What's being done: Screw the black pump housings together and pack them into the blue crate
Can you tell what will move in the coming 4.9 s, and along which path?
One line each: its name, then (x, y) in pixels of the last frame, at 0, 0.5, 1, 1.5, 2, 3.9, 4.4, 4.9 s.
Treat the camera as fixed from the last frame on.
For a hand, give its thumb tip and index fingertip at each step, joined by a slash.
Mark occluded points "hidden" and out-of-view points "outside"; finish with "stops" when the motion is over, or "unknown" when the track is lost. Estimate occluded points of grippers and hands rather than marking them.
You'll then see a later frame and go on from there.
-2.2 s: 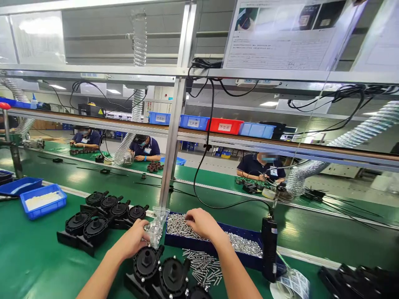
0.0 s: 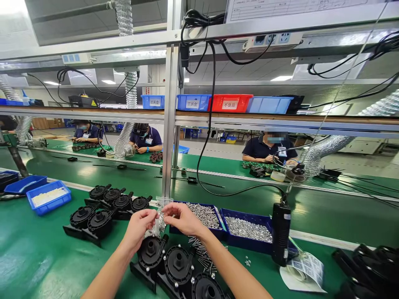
black pump housing: (99, 224) (98, 225) (126, 249) (129, 247) stops
left hand: (159, 210)/(159, 217) (111, 210)/(115, 213) (131, 210)/(134, 216) (144, 209)/(140, 214) (149, 211)/(145, 217) unknown
right hand: (163, 219)/(161, 215) (150, 244)/(147, 244) (138, 245)/(140, 248) (183, 216)/(185, 213) (185, 211)/(189, 211) unknown

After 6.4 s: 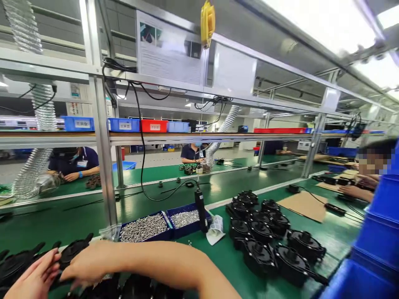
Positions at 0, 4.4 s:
left hand: (61, 253)/(57, 251) (116, 251)/(114, 257)
right hand: (74, 281)/(76, 283) (123, 244)/(124, 245)

